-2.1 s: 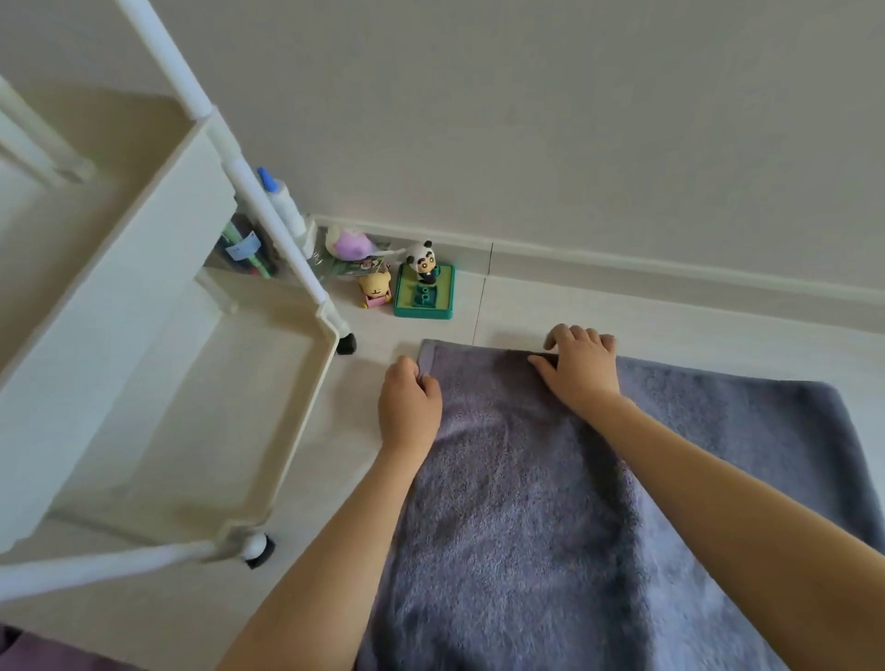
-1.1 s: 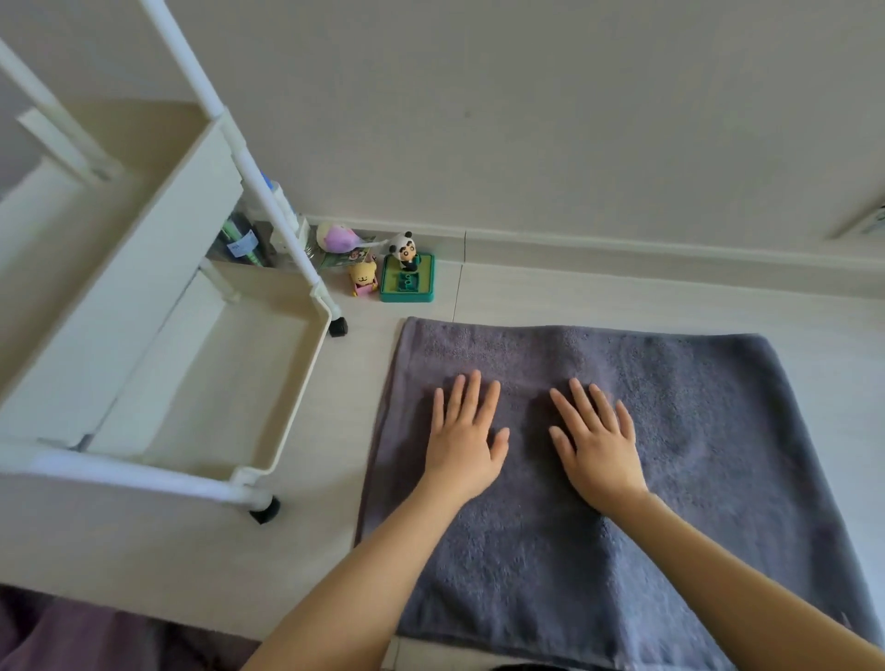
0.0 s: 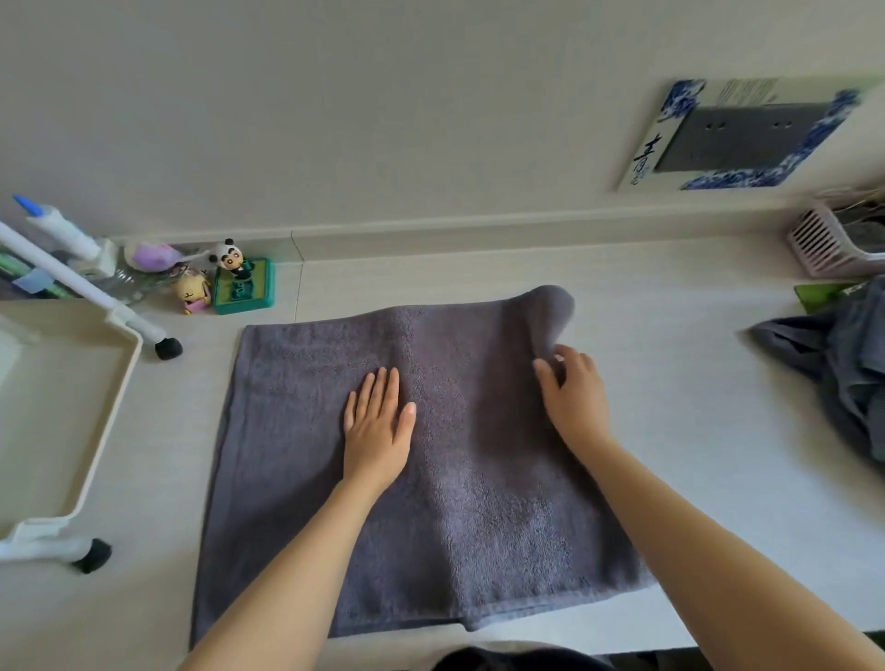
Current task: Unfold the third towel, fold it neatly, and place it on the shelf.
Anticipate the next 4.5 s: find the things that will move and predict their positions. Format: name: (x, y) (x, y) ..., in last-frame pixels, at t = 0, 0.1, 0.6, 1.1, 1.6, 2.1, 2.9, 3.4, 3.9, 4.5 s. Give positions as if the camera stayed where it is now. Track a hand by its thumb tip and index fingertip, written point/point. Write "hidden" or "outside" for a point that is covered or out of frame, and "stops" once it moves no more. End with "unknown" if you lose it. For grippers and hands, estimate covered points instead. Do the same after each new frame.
gray-purple towel: (422, 463) (415, 460) (406, 462) (441, 448) (446, 448) (451, 438) stops
left hand: (408, 405)/(388, 367) (405, 404)/(385, 367) (404, 404)/(383, 366) (423, 405)/(405, 371) (454, 412)/(434, 373) (542, 393)/(524, 356) (547, 387)/(525, 347) (531, 451)/(509, 402) (455, 450)/(422, 408) (343, 508)/(307, 466)
right hand: (540, 360)/(550, 351) (495, 386)/(496, 368) (477, 395)/(491, 399) (642, 350)/(644, 349) (616, 351)/(629, 349) (573, 377)/(569, 352) (583, 332)/(581, 306) (590, 424)/(589, 386) (572, 464)/(571, 424) (497, 526)/(503, 494)

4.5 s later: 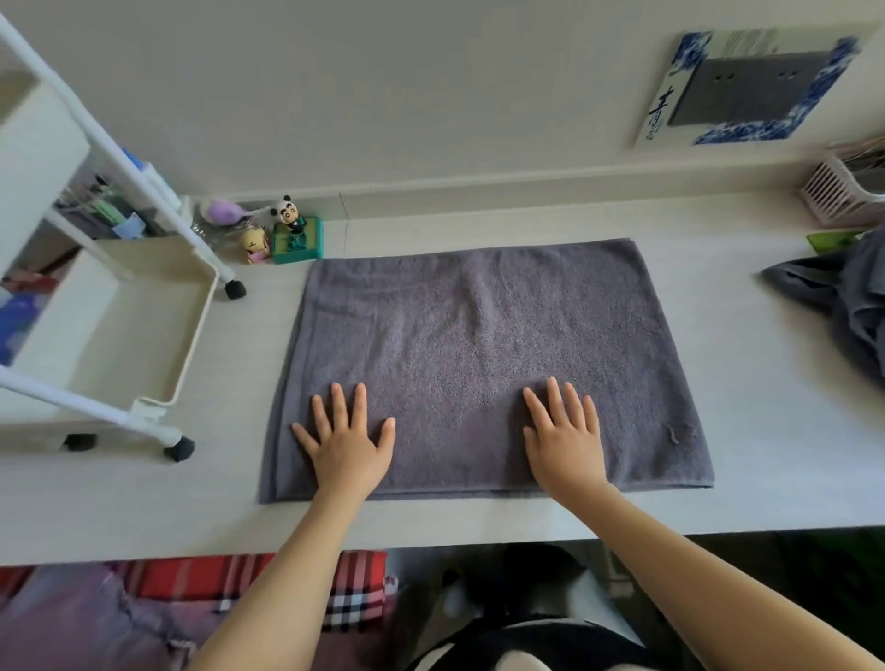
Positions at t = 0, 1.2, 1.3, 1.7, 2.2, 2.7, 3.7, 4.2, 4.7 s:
gray-purple towel: (481, 362) (545, 364) (543, 363) (550, 362) (550, 362) (550, 362) (544, 363) stops
left hand: (388, 417)/(356, 384) (486, 392)/(474, 404) (487, 375)/(482, 368) (505, 370)/(483, 343) (503, 447)/(508, 437) (524, 540)/(520, 498) (522, 482)/(515, 484) (512, 529)/(502, 521) (519, 526)/(508, 498)
right hand: (526, 431)/(531, 411) (584, 386)/(588, 354) (579, 379)/(579, 364) (596, 365)/(605, 342) (577, 486)/(575, 459) (586, 526)/(585, 489) (666, 483)/(668, 483) (644, 546)/(646, 548) (644, 545)/(629, 516)

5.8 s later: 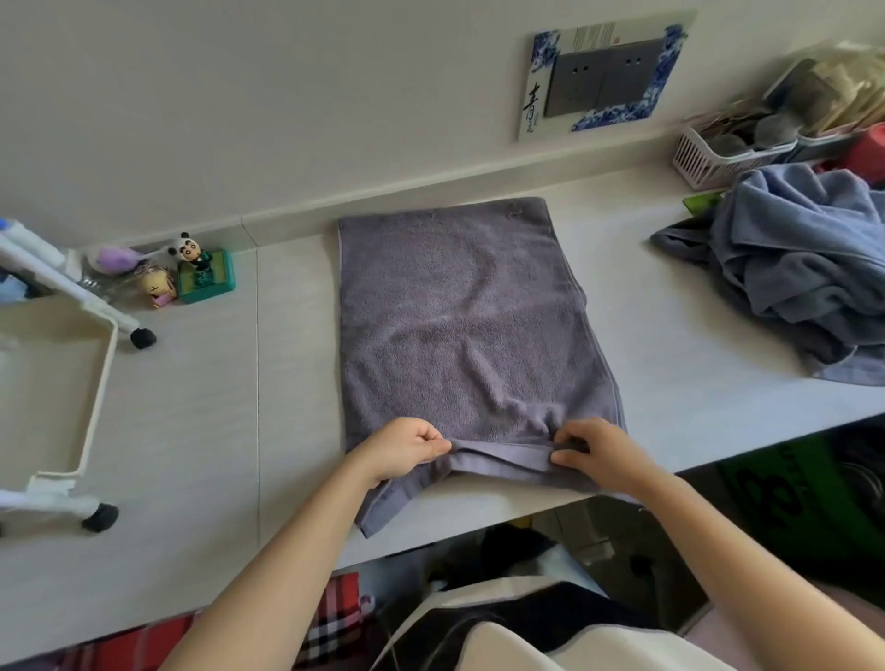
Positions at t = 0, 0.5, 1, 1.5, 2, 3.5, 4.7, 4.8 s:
gray-purple towel: (467, 353) (473, 342) (476, 334) (473, 331) (475, 325) (467, 328) (476, 342) (476, 347)
left hand: (449, 444)/(441, 452) (449, 347)/(422, 378) (424, 347)/(407, 350) (394, 343)/(380, 357) (387, 350)/(375, 343) (418, 406)/(399, 380) (405, 243)/(396, 233) (400, 244)/(389, 242)
right hand: (551, 453)/(556, 447) (521, 337)/(545, 354) (541, 337)/(549, 322) (560, 317)/(577, 321) (566, 298)/(575, 307) (513, 377)/(522, 352) (494, 227)/(493, 213) (494, 226)/(498, 221)

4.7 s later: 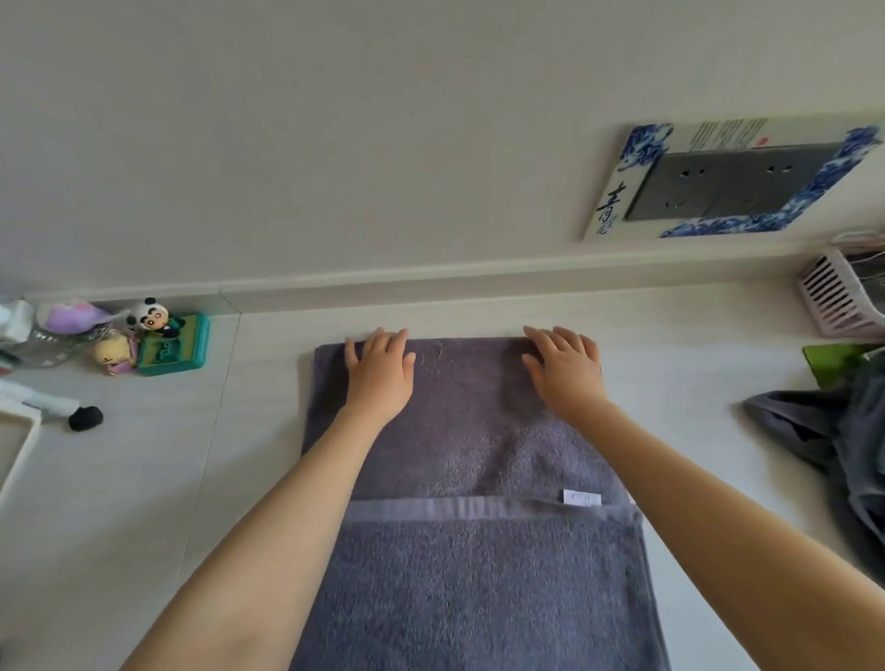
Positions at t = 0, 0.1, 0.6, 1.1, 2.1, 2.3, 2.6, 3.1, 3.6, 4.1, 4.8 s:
gray-purple towel: (473, 498) (473, 500) (462, 511) (457, 609) (454, 591) (455, 602) (466, 609) (466, 609) (466, 609) (478, 610) (532, 621)
left hand: (408, 350)/(402, 328) (403, 347)/(394, 335) (386, 358)/(370, 371) (357, 591)/(356, 580) outside outside (396, 594)/(406, 547) (449, 591)/(439, 526) (339, 568)/(305, 526) (346, 603)/(346, 591) (498, 577)/(435, 543)
right hand: (526, 352)/(529, 326) (527, 346)/(535, 332) (549, 356)/(560, 348) (586, 581)/(611, 573) outside outside (516, 629)/(527, 583) (547, 544)/(564, 491) (456, 549)/(471, 488) (442, 549)/(450, 505) (532, 624)/(474, 624)

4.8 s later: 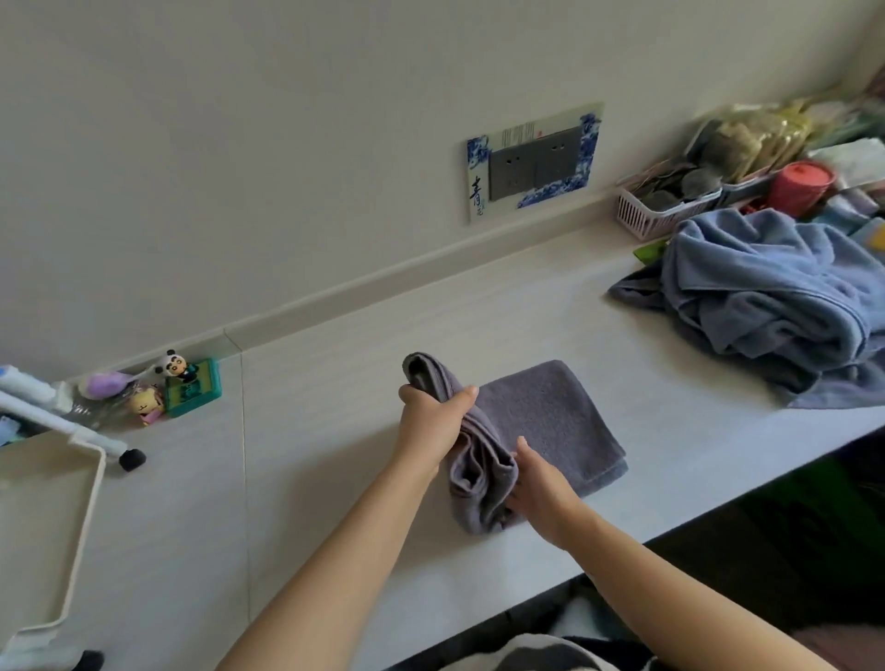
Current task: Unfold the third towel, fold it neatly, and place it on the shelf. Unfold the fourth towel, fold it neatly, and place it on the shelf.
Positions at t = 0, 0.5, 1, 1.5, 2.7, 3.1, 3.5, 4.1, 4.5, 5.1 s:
gray-purple towel: (514, 443) (556, 415) (566, 416) (564, 419) (464, 435) (175, 491) (6, 520) outside outside outside
left hand: (471, 384)/(430, 393) (578, 351)/(526, 345) (570, 358)/(582, 366) (569, 413)/(537, 383) (426, 431)/(415, 439) (143, 498)/(136, 506) outside outside outside (88, 466)/(82, 462)
right hand: (514, 440)/(480, 465) (630, 374)/(578, 407) (597, 406)/(597, 408) (614, 414)/(610, 361) (475, 408)/(478, 416) (211, 444)/(234, 432) (81, 457)/(59, 440) (32, 479)/(39, 452) (48, 481)/(33, 450) (120, 431)/(135, 402)

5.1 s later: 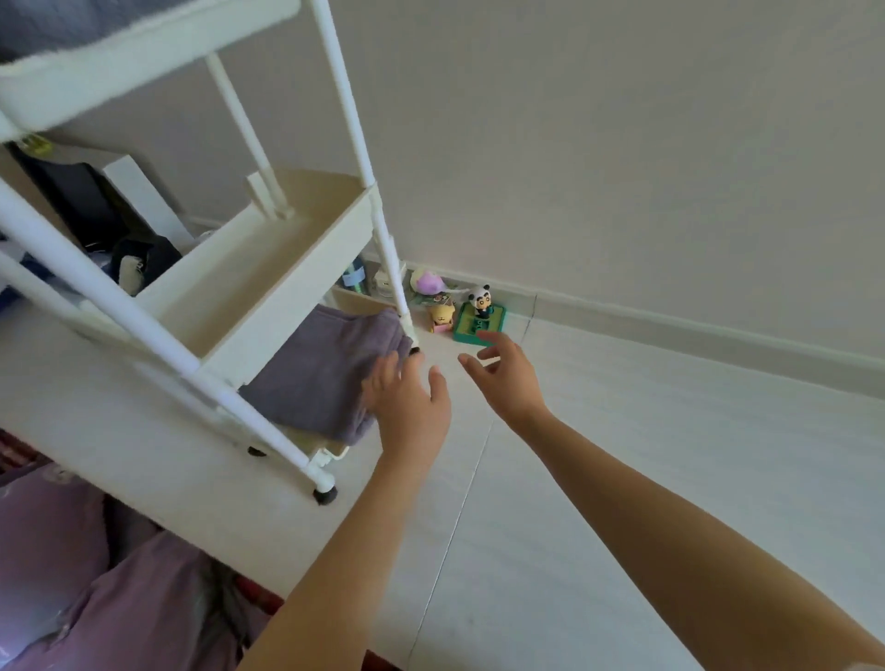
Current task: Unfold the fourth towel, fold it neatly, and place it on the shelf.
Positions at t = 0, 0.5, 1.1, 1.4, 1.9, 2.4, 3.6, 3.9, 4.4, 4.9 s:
blue-gray towel: outside outside outside outside outside outside (753, 273) (788, 267) (658, 483) (655, 513)
left hand: (429, 366)/(420, 354) (858, 519)/(868, 536) outside outside outside outside outside outside/(865, 158) (654, 536)/(636, 564) (588, 539)/(580, 525)
right hand: (461, 352)/(477, 331) outside outside outside outside outside outside outside (814, 576)/(835, 609) (716, 578)/(703, 563)

